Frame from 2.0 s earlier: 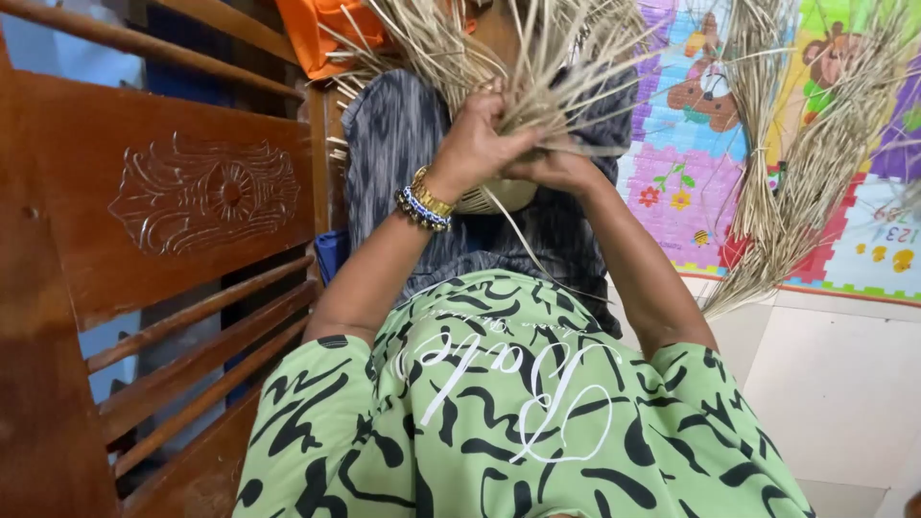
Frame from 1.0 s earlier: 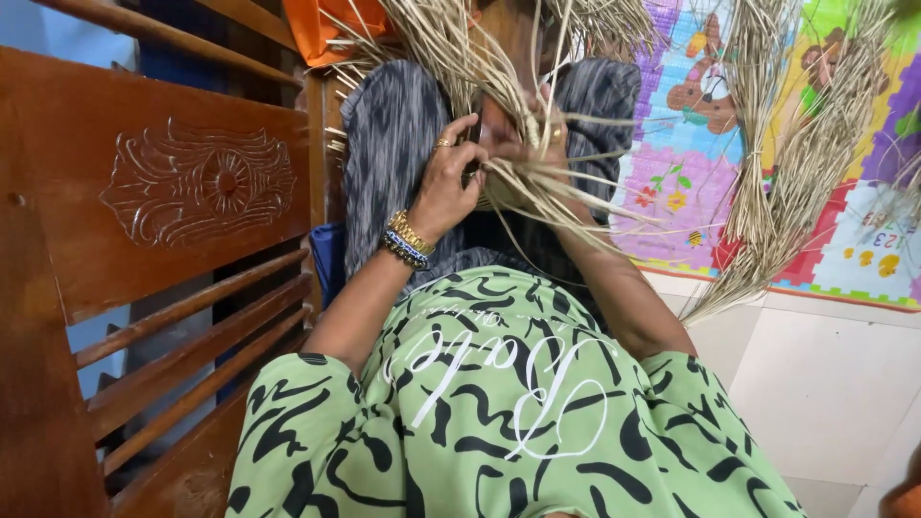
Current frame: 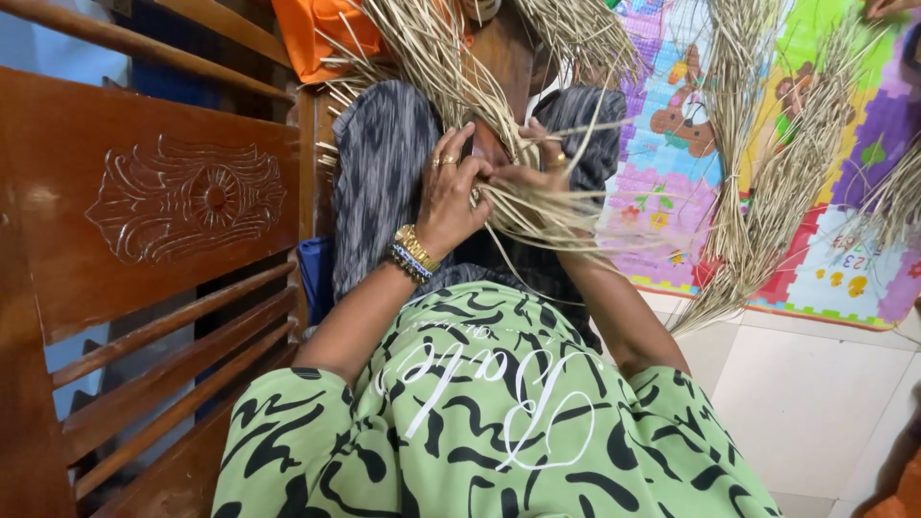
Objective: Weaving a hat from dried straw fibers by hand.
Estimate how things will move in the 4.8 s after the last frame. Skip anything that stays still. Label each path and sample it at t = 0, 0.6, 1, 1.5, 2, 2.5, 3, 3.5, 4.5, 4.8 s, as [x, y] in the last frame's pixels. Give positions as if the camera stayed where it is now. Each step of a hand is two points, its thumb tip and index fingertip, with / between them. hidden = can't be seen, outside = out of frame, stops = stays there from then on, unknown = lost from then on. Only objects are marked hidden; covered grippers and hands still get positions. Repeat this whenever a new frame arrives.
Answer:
left hand: [484, 196]/[487, 176] [486, 187]/[489, 178] [500, 189]/[498, 174] [495, 185]/[496, 175] [500, 184]/[500, 175] [502, 173]/[503, 166] [498, 76]/[483, 85] [492, 115]/[493, 110] [464, 193]/[462, 193] [464, 199]/[464, 198]
right hand: [488, 184]/[493, 172] [503, 169]/[528, 131] [496, 182]/[507, 166] [510, 167]/[519, 148] [505, 180]/[510, 162] [501, 226]/[507, 209] [613, 287]/[600, 286] [696, 225]/[703, 219] [496, 200]/[511, 176] [498, 205]/[509, 175]

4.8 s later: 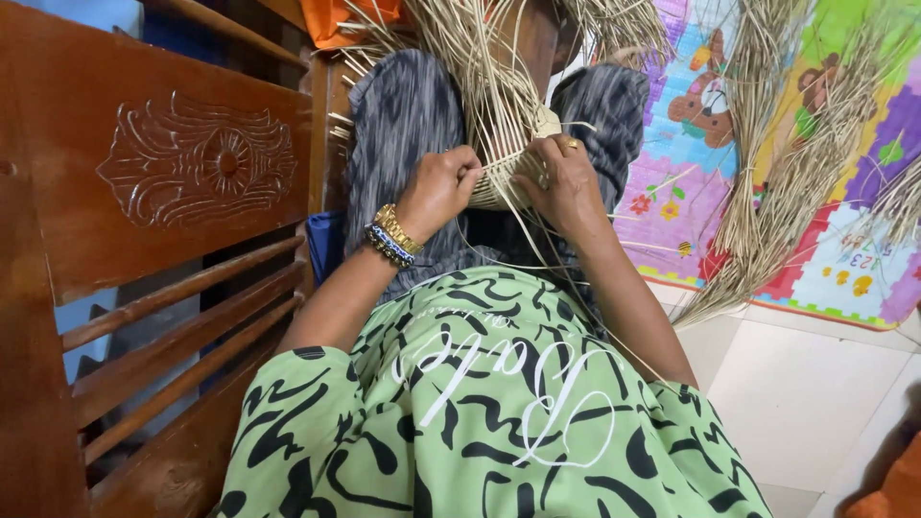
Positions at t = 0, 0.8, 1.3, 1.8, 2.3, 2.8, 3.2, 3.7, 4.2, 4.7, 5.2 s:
left hand: [479, 174]/[480, 174] [466, 174]/[473, 171] [436, 128]/[434, 133] [347, 95]/[348, 96] [346, 151]/[337, 156] [420, 105]/[433, 90] [525, 162]/[494, 104] [526, 161]/[486, 112] [518, 122]/[506, 107] [485, 179]/[485, 175] [527, 145]/[478, 111]
right hand: [515, 183]/[530, 151] [502, 171]/[501, 167] [478, 176]/[473, 167] [479, 176]/[468, 163] [461, 182]/[460, 165] [572, 135]/[566, 129] [534, 134]/[537, 134] [524, 102]/[525, 106] [541, 187]/[535, 217] [509, 134]/[505, 142] [551, 160]/[551, 165]

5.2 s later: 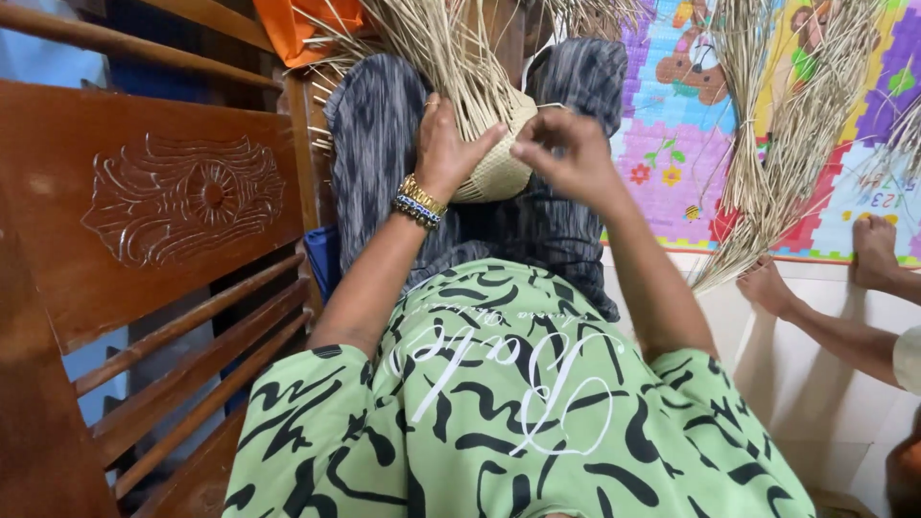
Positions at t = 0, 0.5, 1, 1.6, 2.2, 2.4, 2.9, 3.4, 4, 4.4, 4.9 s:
left hand: [502, 130]/[449, 104] [504, 95]/[457, 106] [498, 67]/[478, 61] [438, 114]/[436, 92] [500, 131]/[462, 93] [511, 152]/[461, 130] [501, 145]/[479, 133] [550, 313]/[610, 237] [456, 163]/[463, 158] stops
right hand: [519, 140]/[521, 145] [513, 136]/[518, 126] [507, 109]/[505, 112] [434, 73]/[440, 66] outside [526, 19]/outside [510, 147]/[505, 143] [464, 154]/[446, 149] [472, 183]/[465, 173] [471, 155]/[463, 148] [468, 154]/[465, 150]

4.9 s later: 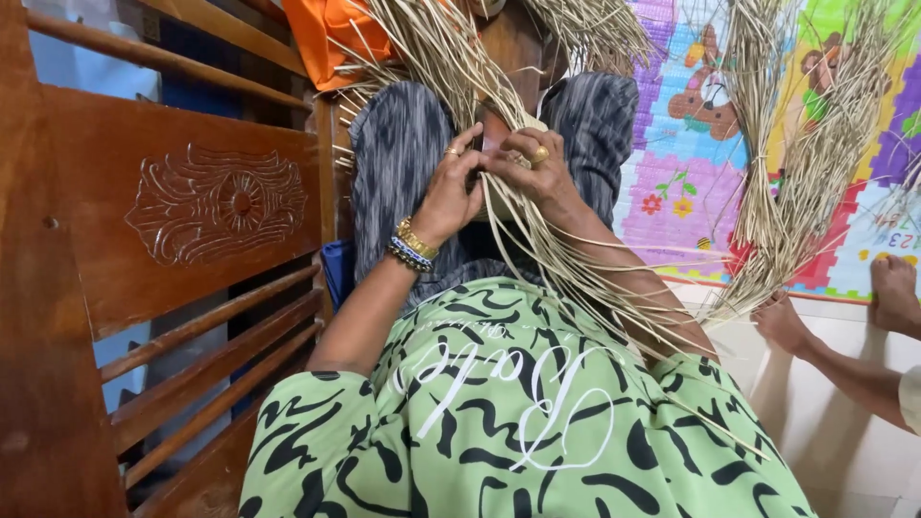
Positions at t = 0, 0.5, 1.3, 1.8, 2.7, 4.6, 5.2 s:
left hand: [481, 183]/[488, 169] [485, 181]/[488, 162] [484, 185]/[489, 162] [488, 186]/[492, 167] [504, 180]/[503, 167] [508, 159]/[502, 145] [474, 35]/[479, 29]
right hand: [489, 171]/[487, 167] [486, 164]/[487, 160] [494, 174]/[497, 167] [497, 168]/[500, 166] [513, 196]/[513, 185] [498, 209]/[527, 163] [573, 235]/[593, 203]

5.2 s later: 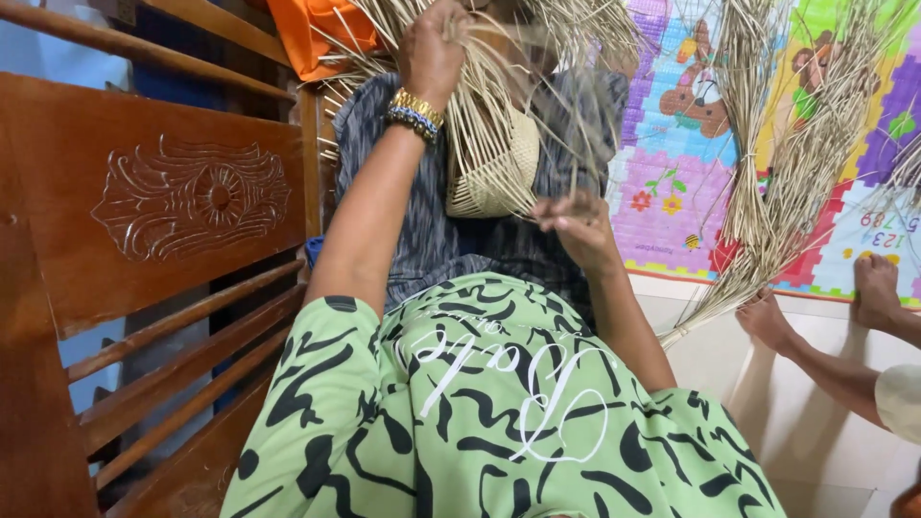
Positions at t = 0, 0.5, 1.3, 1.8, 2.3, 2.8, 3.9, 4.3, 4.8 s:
left hand: [462, 25]/[466, 19] [479, 16]/outside [530, 253]/[532, 203] [483, 156]/[496, 144] [506, 162]/[494, 166] [452, 182]/[453, 181] [451, 171]/[453, 170] stops
right hand: [559, 224]/[579, 190] [654, 241]/[687, 245] [506, 152]/[516, 150] [505, 162]/[508, 156] [420, 237]/[421, 228] [485, 189]/[506, 155] [462, 169]/[465, 157] [452, 152]/[460, 142] [454, 149]/[461, 143]

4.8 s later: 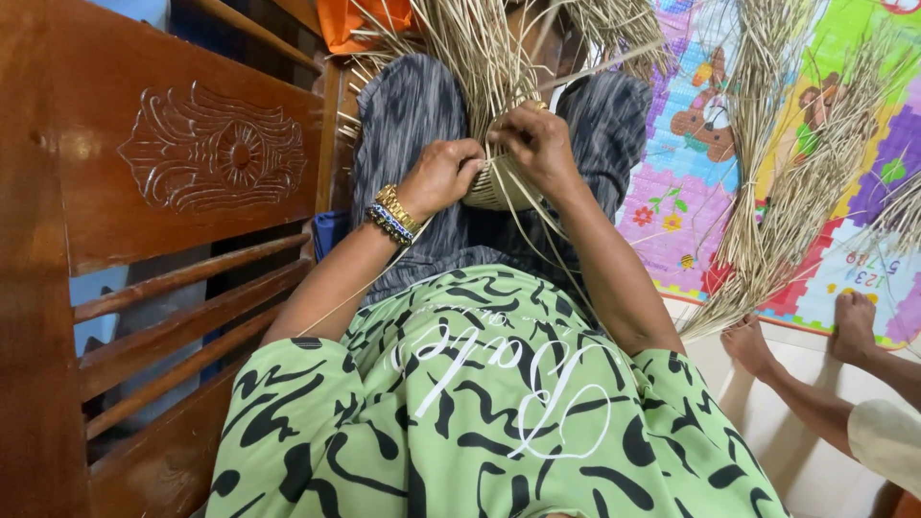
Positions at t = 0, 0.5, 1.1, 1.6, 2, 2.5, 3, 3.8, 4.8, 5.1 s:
left hand: [482, 165]/[482, 166] [482, 165]/[488, 159] [442, 121]/[439, 125] [350, 142]/[355, 145] [341, 165]/[340, 173] [495, 129]/[485, 106] [534, 139]/[520, 141] [544, 131]/[530, 122] [518, 128]/[520, 129] [538, 147]/[530, 145]
right hand: [488, 140]/[496, 135] [486, 153]/[502, 141] [489, 155]/[477, 160] [473, 162]/[470, 160] [467, 165]/[463, 166] [551, 167]/[547, 195] [555, 186]/[547, 203] [554, 182]/[552, 206] [551, 183]/[531, 200] [551, 184]/[530, 202]

